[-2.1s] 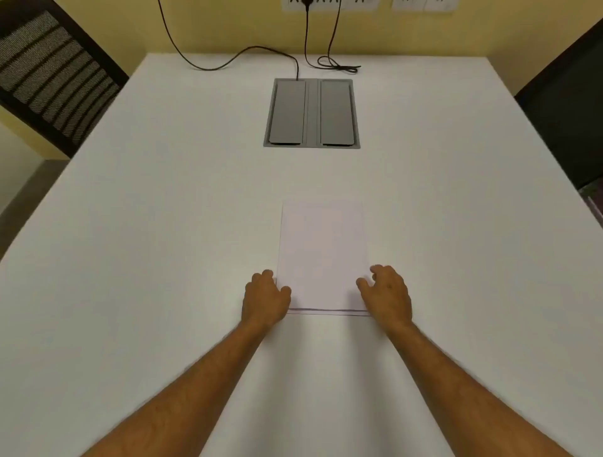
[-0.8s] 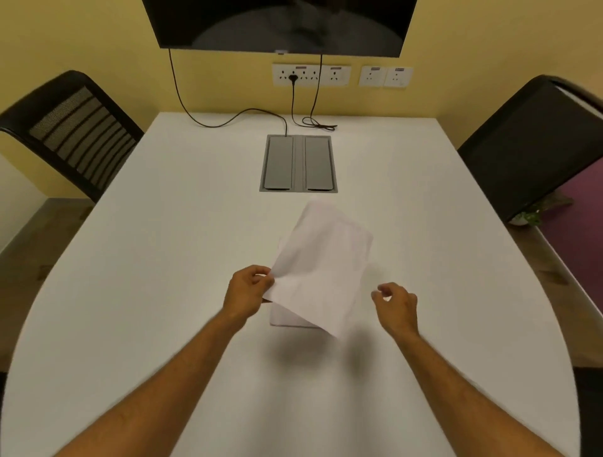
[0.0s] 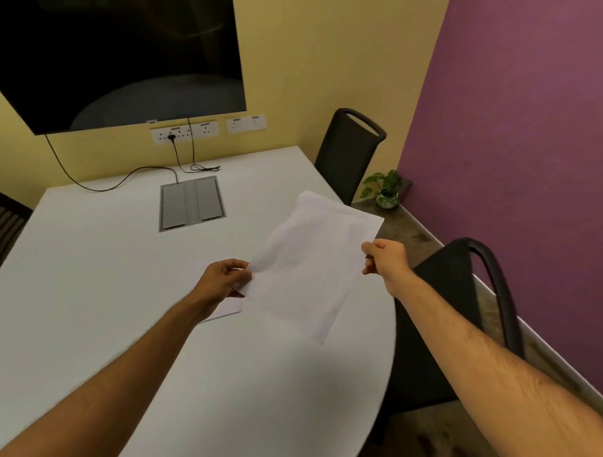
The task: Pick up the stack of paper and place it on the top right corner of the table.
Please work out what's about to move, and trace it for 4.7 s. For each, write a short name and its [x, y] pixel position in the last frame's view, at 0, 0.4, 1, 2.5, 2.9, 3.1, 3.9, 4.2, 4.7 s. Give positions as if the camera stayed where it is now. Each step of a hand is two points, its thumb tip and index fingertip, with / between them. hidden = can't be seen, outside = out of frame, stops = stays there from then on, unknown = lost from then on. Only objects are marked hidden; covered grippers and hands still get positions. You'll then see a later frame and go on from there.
white paper sheet: [311, 262] [405, 252] [431, 193] [320, 144] [295, 158] [288, 169] [287, 185] [287, 179] [289, 188]
left hand: [248, 276]/[250, 272] [343, 268]/[346, 263] [384, 188]/[385, 184] [298, 153]/[291, 151] [269, 162]/[265, 160] [261, 172]/[258, 171] [261, 192]/[258, 191] [267, 188]/[257, 191] [296, 158]/[280, 159]
right hand: [365, 249]/[363, 255] [470, 236]/[467, 237] [485, 176]/[479, 174] [346, 144]/[346, 145] [324, 163]/[324, 165] [317, 175]/[317, 171] [309, 189]/[314, 188] [310, 185]/[316, 185] [306, 149]/[293, 143]

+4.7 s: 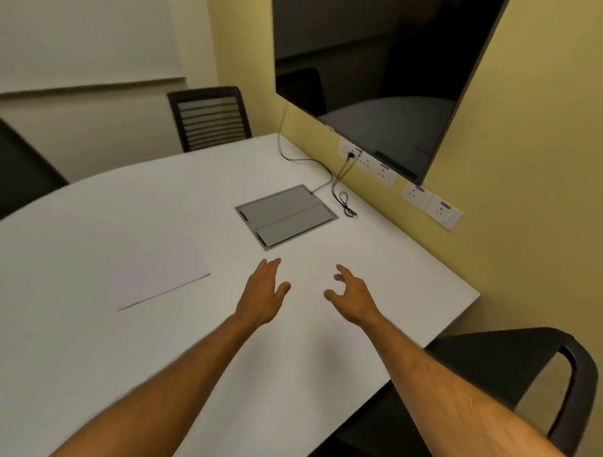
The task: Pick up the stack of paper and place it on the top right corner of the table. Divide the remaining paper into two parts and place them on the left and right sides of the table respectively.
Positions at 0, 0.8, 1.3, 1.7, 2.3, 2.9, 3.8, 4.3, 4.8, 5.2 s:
white paper sheet: [162, 273] [162, 273] [162, 273] [162, 273] [162, 273] [162, 273] [159, 271] [147, 260] [114, 270] [103, 299]
left hand: [287, 281]/[275, 258] outside unknown
right hand: [326, 292]/[339, 266] outside unknown

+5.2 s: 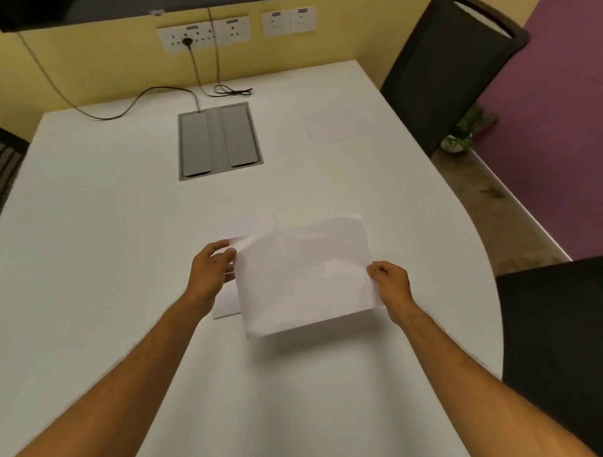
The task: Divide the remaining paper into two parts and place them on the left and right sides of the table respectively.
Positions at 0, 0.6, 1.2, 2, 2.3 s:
white paper sheet: [306, 275] [383, 302] [376, 305] stops
white paper sheet: [236, 234] [236, 234] [236, 234] [236, 234] [220, 257]
left hand: [232, 250]/[232, 242] [328, 286]/[327, 285] [325, 288]/[316, 282] [224, 298]/[204, 297] [213, 298]/[210, 295]
right hand: [370, 269]/[366, 269] [442, 319]/[441, 323] [430, 325]/[442, 321] [280, 314]/[278, 293] [281, 307]/[280, 287]

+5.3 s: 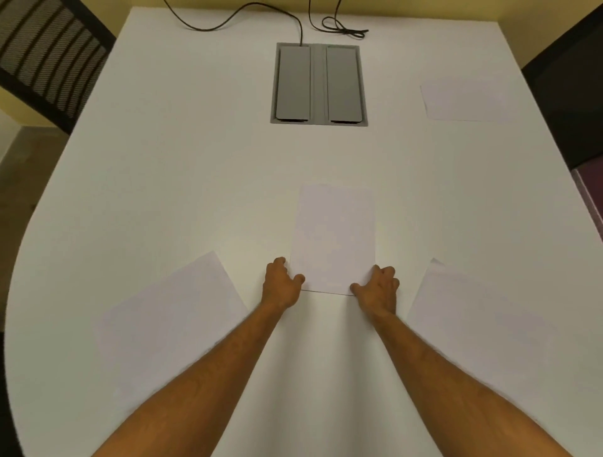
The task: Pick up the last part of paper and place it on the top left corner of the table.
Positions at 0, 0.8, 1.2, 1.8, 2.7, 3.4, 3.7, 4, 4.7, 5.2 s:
white paper sheet: [334, 238] [323, 251] [279, 296] [153, 424] outside outside outside outside [172, 62] [194, 91]
left hand: [303, 276]/[283, 260] [289, 279]/[288, 266] [222, 323]/[230, 307] outside outside outside outside outside [129, 28]/[133, 26] [158, 65]/[162, 65]
right hand: [354, 286]/[371, 279] [358, 281]/[386, 269] [324, 323]/[329, 326] outside/[230, 442] outside outside outside outside [183, 82]/[175, 79] [204, 104]/[213, 107]

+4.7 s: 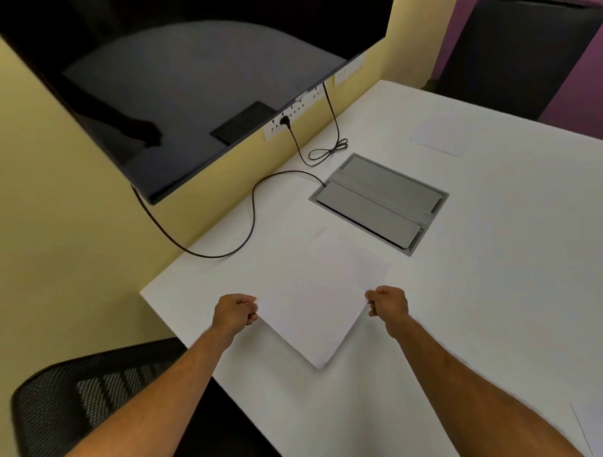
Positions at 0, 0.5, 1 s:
left hand: [252, 311]/[254, 304] [266, 313]/[267, 309] [262, 311]/[268, 309]
right hand: [370, 299]/[372, 305] [364, 298]/[370, 292] [359, 296]/[377, 279]

